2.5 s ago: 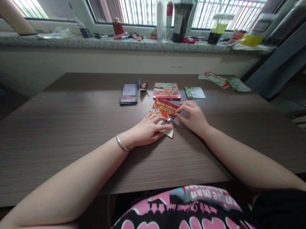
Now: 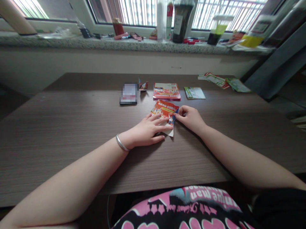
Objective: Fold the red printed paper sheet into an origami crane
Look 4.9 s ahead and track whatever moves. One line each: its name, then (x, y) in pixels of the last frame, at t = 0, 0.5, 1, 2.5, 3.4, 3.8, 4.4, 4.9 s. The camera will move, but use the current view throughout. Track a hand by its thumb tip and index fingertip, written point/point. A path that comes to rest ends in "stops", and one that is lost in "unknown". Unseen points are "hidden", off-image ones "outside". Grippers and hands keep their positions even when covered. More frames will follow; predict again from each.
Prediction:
left hand: (164, 138)/(173, 129) (164, 138)/(172, 129) (164, 138)/(170, 126) (162, 129)/(158, 105) (166, 125)/(162, 97) (165, 122)/(164, 106) (165, 119)/(165, 113) (167, 119)/(166, 116)
right hand: (174, 115)/(179, 117) (175, 120)/(179, 119) (174, 120)/(177, 118) (174, 115)/(176, 113) (174, 119)/(173, 118) (176, 117)/(177, 116) (172, 118)/(170, 117) (173, 117)/(169, 115)

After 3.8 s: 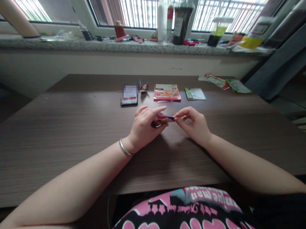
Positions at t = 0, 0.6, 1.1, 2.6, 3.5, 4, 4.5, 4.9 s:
left hand: (166, 123)/(165, 109) (165, 121)/(166, 115) (167, 121)/(166, 118) (166, 120)/(162, 121) (167, 122)/(164, 122) (166, 124)/(167, 124) (166, 124)/(164, 125) (166, 125)/(167, 127)
right hand: (176, 119)/(177, 118) (173, 120)/(170, 119) (173, 119)/(170, 117) (176, 117)/(173, 117) (174, 120)/(172, 120) (173, 123)/(173, 124) (172, 124)/(172, 124) (171, 125)/(171, 126)

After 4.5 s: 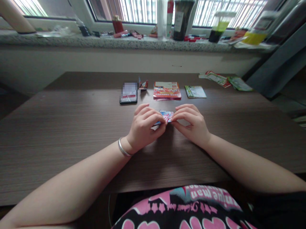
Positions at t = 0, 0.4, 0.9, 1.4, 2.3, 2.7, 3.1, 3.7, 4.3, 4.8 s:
red printed paper sheet: (165, 117) (166, 116) (164, 116) (164, 116) (164, 115) (166, 111) (165, 112) stops
left hand: (165, 123)/(164, 124) (166, 124)/(166, 126) (167, 124)/(166, 127) (166, 125)/(166, 127) (167, 125)/(166, 127) (159, 118)/(161, 115) (156, 119)/(161, 121) (152, 122)/(163, 123) (162, 128)/(166, 107) (160, 127)/(168, 121)
right hand: (172, 123)/(171, 123) (171, 124)/(170, 125) (172, 122)/(172, 123) (173, 120)/(172, 121) (172, 120)/(173, 121) (176, 117)/(177, 119) (176, 117)/(174, 118) (175, 119)/(172, 101) (178, 119)/(173, 100) (180, 117)/(172, 107)

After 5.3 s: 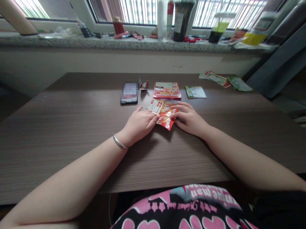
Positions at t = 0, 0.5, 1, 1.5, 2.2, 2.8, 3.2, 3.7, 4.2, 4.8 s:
left hand: (159, 117)/(158, 121) (161, 126)/(167, 121) (161, 126)/(170, 126) (162, 129)/(170, 128) (163, 132)/(171, 128) (164, 130)/(163, 118) (162, 129)/(159, 117) (157, 123)/(152, 99) (160, 128)/(160, 102) (164, 129)/(163, 109)
right hand: (175, 121)/(171, 119) (175, 121)/(170, 119) (173, 120)/(172, 120) (175, 115)/(176, 115) (176, 115)/(175, 116) (176, 117)/(176, 110) (175, 121)/(174, 120) (176, 120)/(173, 119) (175, 117)/(173, 115) (175, 118)/(176, 117)

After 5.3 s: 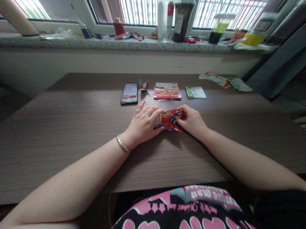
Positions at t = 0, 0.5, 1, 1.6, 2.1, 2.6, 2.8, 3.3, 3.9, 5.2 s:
red printed paper sheet: (168, 120) (168, 121) (168, 113) (168, 115) (167, 115) (168, 115) (168, 116) (167, 115) (168, 115) (166, 117)
left hand: (164, 127)/(165, 113) (165, 127)/(165, 117) (161, 119)/(150, 101) (161, 118)/(158, 108) (160, 120)/(157, 115) (161, 123)/(158, 111) (161, 125)/(160, 109) (160, 122)/(160, 113) (161, 125)/(160, 117) (163, 123)/(158, 112)
right hand: (177, 118)/(177, 115) (176, 119)/(173, 112) (179, 114)/(178, 107) (178, 114)/(176, 110) (177, 115)/(176, 110) (178, 114)/(176, 109) (178, 114)/(176, 110) (177, 114)/(176, 109) (178, 114)/(176, 110) (175, 117)/(174, 111)

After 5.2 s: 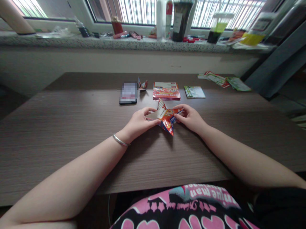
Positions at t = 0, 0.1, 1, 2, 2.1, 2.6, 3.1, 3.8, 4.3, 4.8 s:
red printed paper sheet: (165, 116) (165, 115) (164, 112) (167, 111) (165, 110) (162, 109) (161, 109) (164, 107) stops
left hand: (162, 122)/(157, 111) (162, 122)/(158, 111) (159, 112)/(157, 105) (165, 123)/(159, 102) (164, 120)/(159, 103) (164, 116)/(162, 105) (164, 117)/(160, 105) (160, 111)/(159, 107) (159, 112)/(156, 112) (159, 112)/(157, 112)
right hand: (173, 116)/(173, 110) (174, 114)/(174, 109) (171, 119)/(170, 108) (174, 111)/(175, 109) (173, 114)/(173, 109) (172, 112)/(172, 111) (170, 114)/(174, 116) (172, 112)/(178, 114) (175, 110)/(178, 112) (173, 112)/(178, 110)

